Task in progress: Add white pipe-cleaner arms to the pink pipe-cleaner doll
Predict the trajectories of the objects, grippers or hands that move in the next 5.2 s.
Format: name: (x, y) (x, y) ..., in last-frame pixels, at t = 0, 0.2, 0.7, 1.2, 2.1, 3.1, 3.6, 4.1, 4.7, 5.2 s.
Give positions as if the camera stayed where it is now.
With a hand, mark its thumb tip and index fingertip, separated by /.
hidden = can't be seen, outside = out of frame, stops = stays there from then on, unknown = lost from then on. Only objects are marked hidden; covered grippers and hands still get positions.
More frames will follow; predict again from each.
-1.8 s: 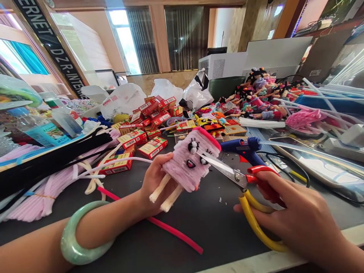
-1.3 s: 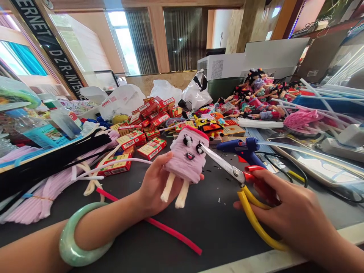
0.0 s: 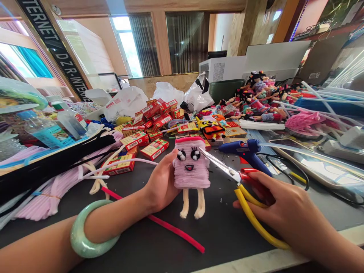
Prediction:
pink pipe-cleaner doll: (191, 165) (189, 165) (184, 164) (185, 164) (185, 171) stops
scissors with red and yellow handles: (236, 177) (236, 177) (236, 177) (234, 177) (234, 180) (231, 181) (230, 181) stops
yellow and orange pipe-cleaner doll: (211, 130) (211, 130) (211, 130) (211, 130) (211, 130) (211, 130) (208, 126) (208, 126) (208, 125) (192, 118)
left hand: (181, 148)/(199, 149) (175, 148)/(196, 147) (173, 149)/(188, 149) (174, 149)/(184, 148) (180, 144)/(174, 138) (198, 122)/(197, 122) (194, 121)/(193, 120) unknown
right hand: (232, 197)/(240, 178) (232, 196)/(239, 178) (232, 195)/(240, 181) (230, 198)/(237, 178) (232, 197)/(238, 180) (237, 202)/(241, 185) (234, 200)/(237, 181) (236, 198)/(235, 182) (236, 197)/(234, 182) (237, 198)/(236, 185)

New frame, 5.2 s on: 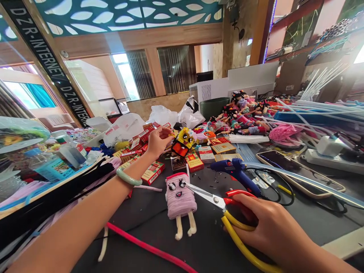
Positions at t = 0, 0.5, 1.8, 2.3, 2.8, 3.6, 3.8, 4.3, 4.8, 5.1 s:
scissors with red and yellow handles: (221, 203) (220, 203) (220, 204) (221, 204) (220, 204) (220, 235) (218, 239) (218, 238) stops
bent cream pipe cleaner: (105, 239) (105, 239) (105, 239) (105, 239) (105, 239) (105, 239) (105, 239) (105, 239) (98, 210) (96, 188)
red pipe cleaner: (154, 249) (154, 249) (154, 249) (154, 249) (154, 249) (154, 249) (154, 249) (154, 249) (154, 249) (151, 228)
left hand: (172, 130)/(172, 127) (166, 129)/(165, 127) (166, 119)/(165, 119) (170, 125)/(169, 127) (151, 120)/(149, 120) (87, 182)/(76, 175) (95, 194)/(93, 187) (83, 196)/(82, 190) (106, 163)/(106, 166) (99, 171)/(97, 165)
right hand: (230, 219)/(227, 205) (232, 218)/(227, 205) (234, 219)/(227, 203) (230, 220)/(226, 204) (232, 220)/(227, 203) (239, 243)/(229, 231) (239, 245)/(224, 237) (235, 246)/(222, 235) (239, 246)/(222, 232) (239, 245)/(221, 230)

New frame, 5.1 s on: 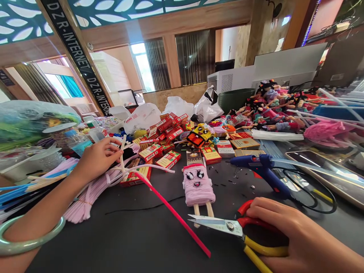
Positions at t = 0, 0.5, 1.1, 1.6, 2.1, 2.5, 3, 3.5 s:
scissors with red and yellow handles: (236, 228) (237, 228) (237, 229) (237, 229) (237, 231) (199, 243) (179, 236) (205, 243)
bent cream pipe cleaner: (122, 167) (126, 176) stops
red pipe cleaner: (172, 210) (175, 218) stops
long off-white pipe cleaner: hidden hidden (116, 149) (103, 146) (98, 118) (131, 115) (197, 158) (222, 203)
left hand: (123, 153)/(121, 147) (116, 151)/(113, 149) (117, 153)/(114, 151) (109, 143)/(106, 142) (105, 104)/(105, 106) (152, 111)/(149, 114) (201, 156)/(206, 163) (223, 212)/(234, 205)
right hand: (261, 242)/(242, 224) (260, 241)/(242, 226) (264, 247)/(246, 232) (266, 247)/(243, 228) (261, 244)/(242, 228) outside/(207, 238) (199, 239)/(186, 227) (214, 231)/(210, 200)

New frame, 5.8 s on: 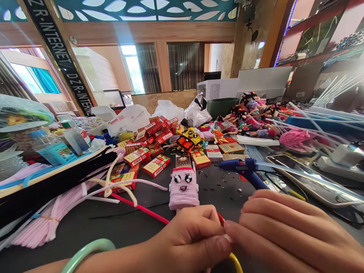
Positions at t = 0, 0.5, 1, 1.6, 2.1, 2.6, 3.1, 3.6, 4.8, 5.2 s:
long off-white pipe cleaner: (227, 237) (229, 223) (225, 217) (225, 206) (224, 204) (219, 205) (215, 203) stops
left hand: (237, 241)/outside (230, 233)/(238, 237) (231, 236)/(221, 233) (225, 232)/(215, 216) (231, 245)/(230, 231) (230, 252)/(223, 228) (234, 241)/(212, 217) (229, 225)/(206, 214) (222, 211)/(222, 209) (225, 214)/(214, 201)

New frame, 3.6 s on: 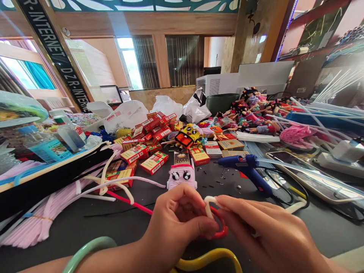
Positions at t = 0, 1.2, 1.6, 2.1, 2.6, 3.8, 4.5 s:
long off-white pipe cleaner: (212, 199) (215, 197) (214, 199) (214, 208) stops
left hand: (229, 226)/(204, 214) (221, 211)/(222, 208) (224, 214)/(214, 199) (230, 222)/(215, 215) (227, 218)/(211, 216) (215, 201)/(212, 217) (209, 203)/(204, 216)
right hand: (223, 219)/(213, 206) (227, 194)/(217, 200) (225, 196)/(224, 208) (225, 208)/(224, 225) (221, 210)/(219, 227) (225, 211)/(219, 222) (224, 213)/(216, 220)

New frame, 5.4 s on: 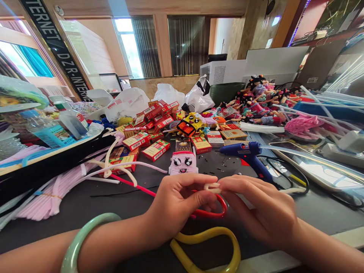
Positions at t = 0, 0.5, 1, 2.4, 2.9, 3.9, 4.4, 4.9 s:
long off-white pipe cleaner: (214, 187) (217, 190) (218, 193) (215, 195) (219, 197) (219, 192) (214, 191) (210, 189)
left hand: (223, 198)/(222, 184) (228, 194)/(222, 191) (225, 193)/(221, 195) (229, 194)/(216, 201) (235, 200)/(218, 206) (237, 195)/(216, 203) (229, 196)/(216, 204) (222, 198)/(207, 195)
right hand: (229, 189)/(221, 201) (229, 191)/(219, 202) (229, 192)/(220, 202) (225, 191)/(215, 202) (228, 192)/(227, 205) (226, 192)/(222, 199) (230, 197)/(214, 199) (223, 194)/(214, 194)

